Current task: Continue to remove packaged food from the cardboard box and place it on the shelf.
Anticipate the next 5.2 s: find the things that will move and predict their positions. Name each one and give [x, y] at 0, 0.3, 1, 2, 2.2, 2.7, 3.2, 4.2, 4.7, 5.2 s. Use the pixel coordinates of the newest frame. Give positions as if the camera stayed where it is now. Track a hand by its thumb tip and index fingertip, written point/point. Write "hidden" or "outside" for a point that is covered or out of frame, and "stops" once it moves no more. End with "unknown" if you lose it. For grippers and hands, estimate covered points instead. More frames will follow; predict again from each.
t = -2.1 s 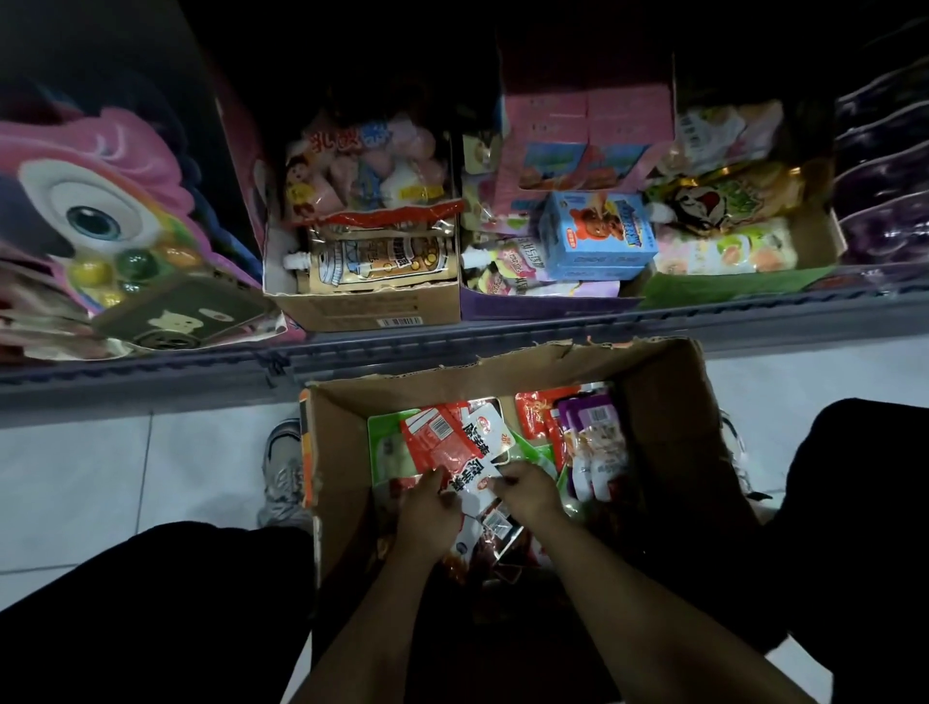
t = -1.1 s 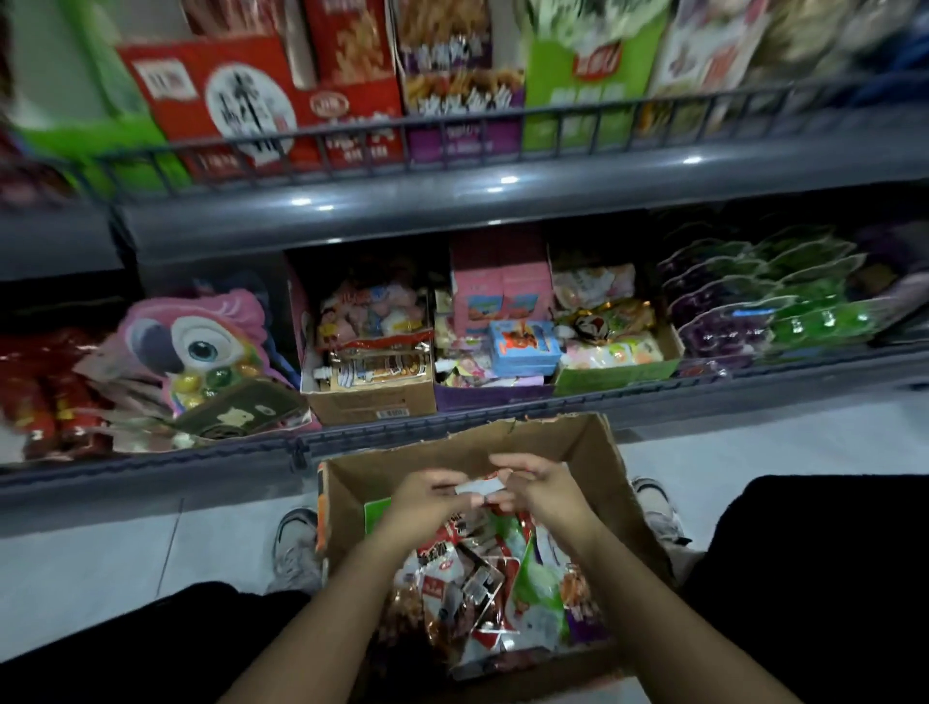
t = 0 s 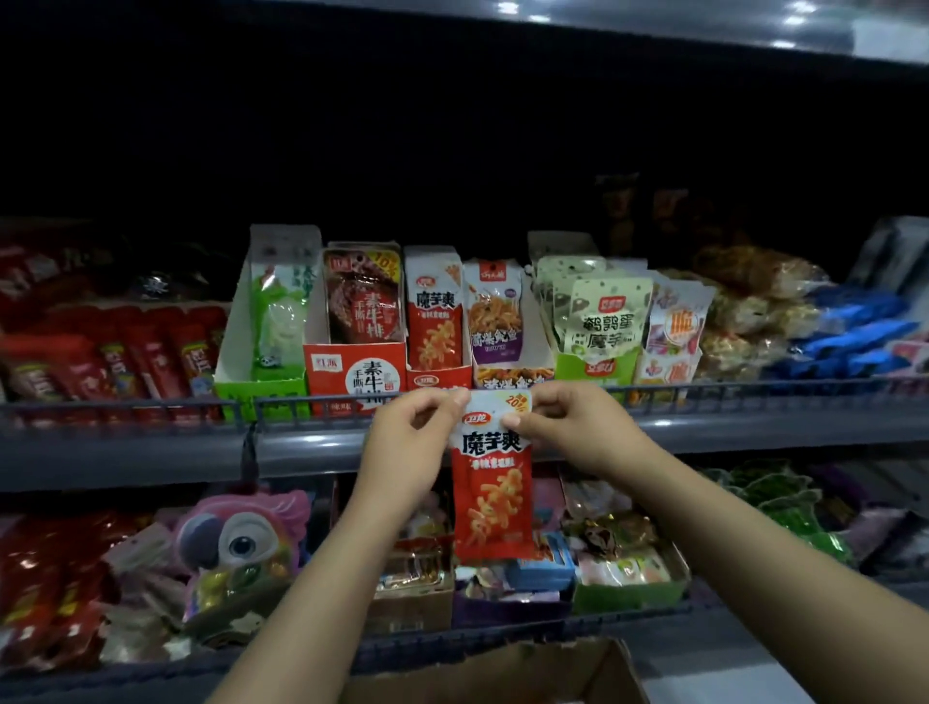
red and white konjac snack packet: [492, 475] [483, 352] [434, 316] stops
red and white konjac snack packet: [475, 668] [475, 668] [475, 668] [475, 668] [475, 668] [475, 668] [475, 668] outside outside [585, 602]
left hand: [464, 386]/[474, 402] [431, 376]/[429, 345] [427, 392]/[431, 360] [429, 441]/[429, 389] [444, 489]/[448, 456] outside/[461, 697] outside outside outside [554, 636]/[533, 568]
right hand: [500, 417]/[502, 422] [491, 297]/[505, 317] [435, 269]/[445, 276] [458, 354]/[472, 346] [482, 444]/[488, 438] [492, 682]/[495, 676] outside outside outside [563, 623]/[552, 579]

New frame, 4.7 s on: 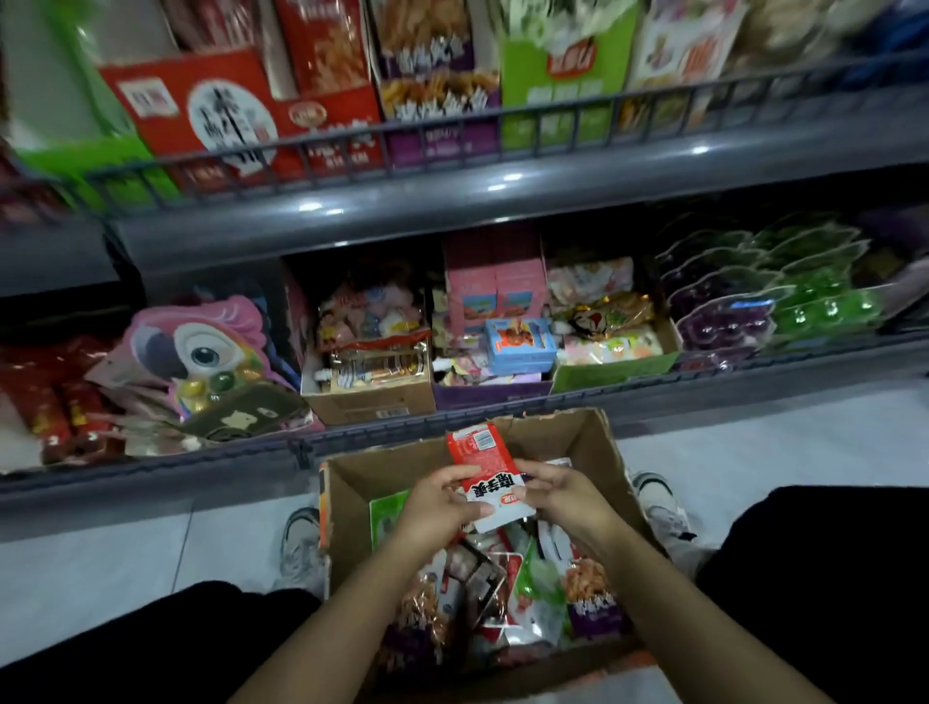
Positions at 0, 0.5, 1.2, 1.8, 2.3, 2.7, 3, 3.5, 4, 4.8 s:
red and white konjac snack packet: [489, 475] [469, 355] [379, 195] outside [324, 25] [326, 25] [326, 22] [316, 7] stops
left hand: [490, 516]/[483, 475] [484, 408]/[470, 345] [328, 107]/[336, 115] [286, 90]/[273, 25] [299, 109]/[304, 49] [299, 109]/[305, 54] [298, 112]/[305, 53] [297, 159]/[279, 75] [393, 345]/[403, 321] [438, 528]/[437, 531]
right hand: [510, 494]/[503, 468] [496, 396]/[487, 353] [363, 56]/[413, 143] outside outside outside outside outside [432, 327]/[443, 302] [488, 545]/[494, 538]

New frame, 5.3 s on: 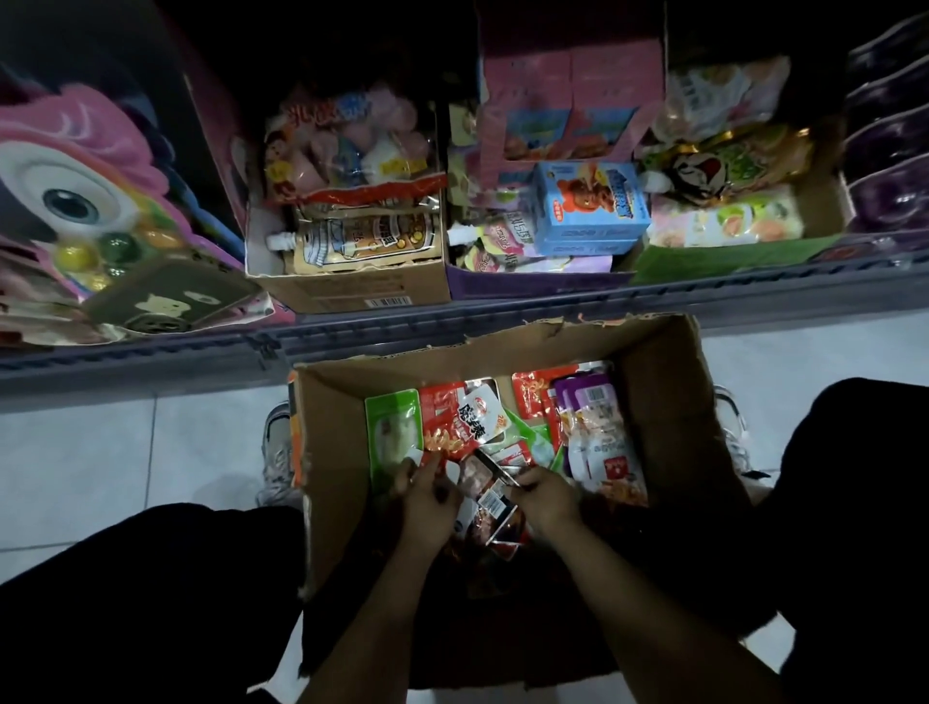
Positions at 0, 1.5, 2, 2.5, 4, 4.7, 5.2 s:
dark red vegetarian steak packet: [486, 498] [786, 352] hidden hidden hidden hidden hidden
left hand: [453, 494]/[442, 450] [738, 375]/[660, 283] unknown
right hand: [504, 487]/[510, 485] [876, 298]/[840, 280] unknown

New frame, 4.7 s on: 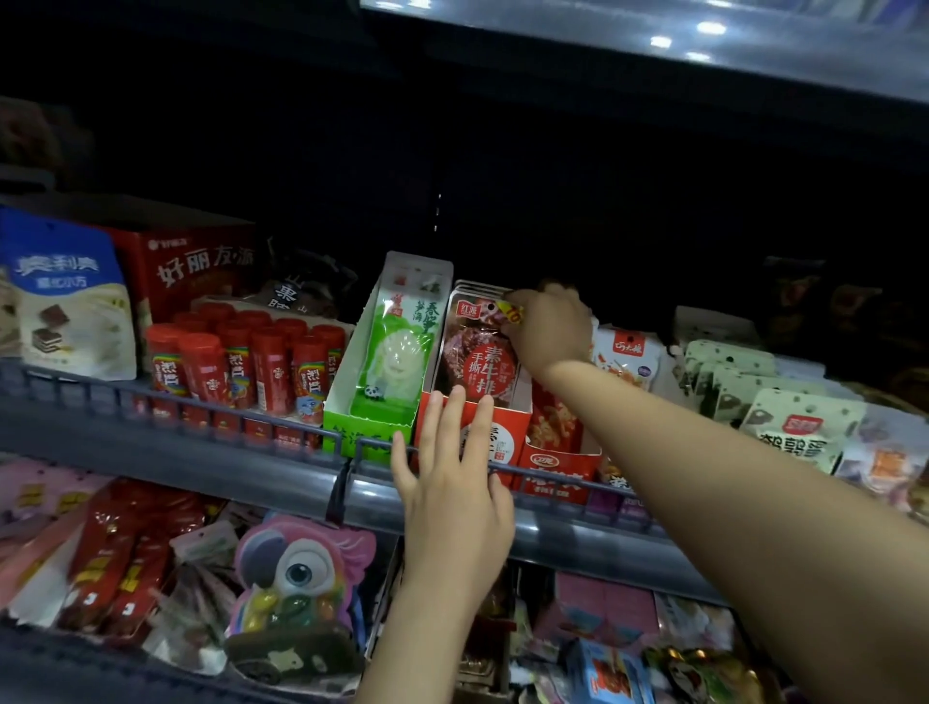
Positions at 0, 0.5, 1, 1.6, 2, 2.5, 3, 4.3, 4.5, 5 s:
purple and white snack packet: hidden hidden outside outside outside outside outside [708, 513] [688, 396] [656, 389]
left hand: [496, 465]/[486, 379] [495, 503]/[496, 437] outside/[572, 703] outside outside outside outside [668, 457]/[645, 461] [657, 359]/[627, 356] [648, 353]/[629, 348]
right hand: [510, 312]/[512, 282] [541, 386]/[549, 356] outside/[582, 700] outside outside outside outside [699, 511]/[682, 508] [712, 484]/[705, 440] [686, 497]/[683, 446]

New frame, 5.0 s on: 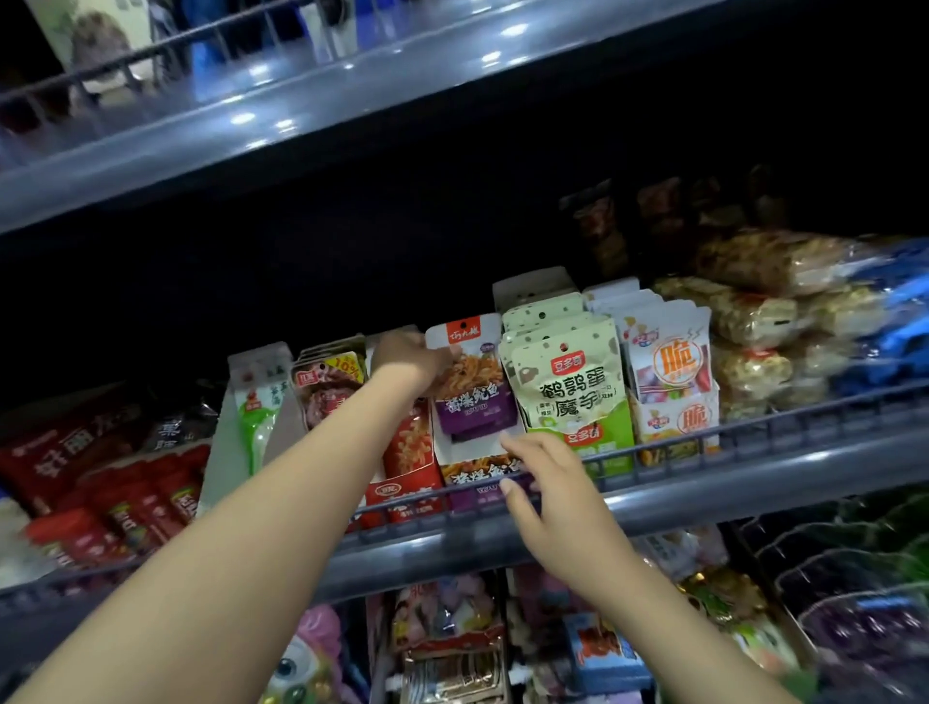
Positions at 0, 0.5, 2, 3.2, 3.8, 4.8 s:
purple and white snack packet: [470, 377] [475, 383] [461, 395] stops
red and white konjac snack packet: outside outside outside outside outside [498, 597]
left hand: [460, 346]/[442, 349] [438, 349]/[440, 329] outside outside outside [488, 592]/[481, 601]
right hand: [502, 472]/[495, 423] [502, 473]/[495, 423] outside outside outside [504, 575]/[505, 542]

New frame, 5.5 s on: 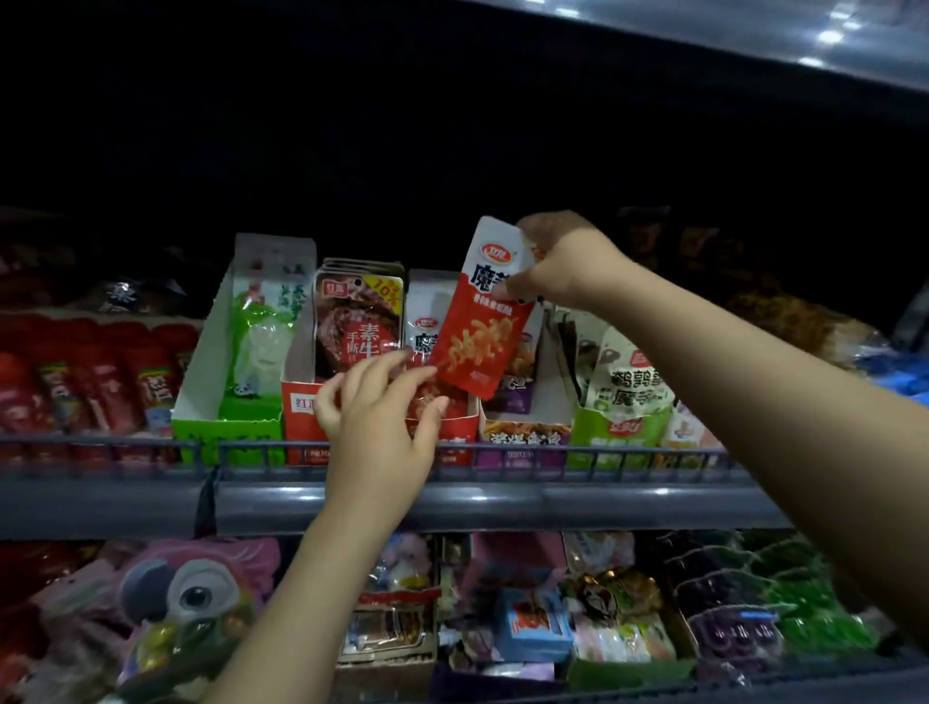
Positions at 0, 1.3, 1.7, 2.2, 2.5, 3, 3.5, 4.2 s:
red and white konjac snack packet: [486, 308] [442, 346] stops
left hand: [441, 391]/[430, 366] [437, 435]/[432, 404] [469, 638]/[471, 622] outside outside outside outside [501, 701]/[487, 677]
right hand: [486, 291]/[505, 224] [460, 401]/[466, 356] [520, 667]/[521, 623] outside outside outside outside [573, 671]/[573, 677]

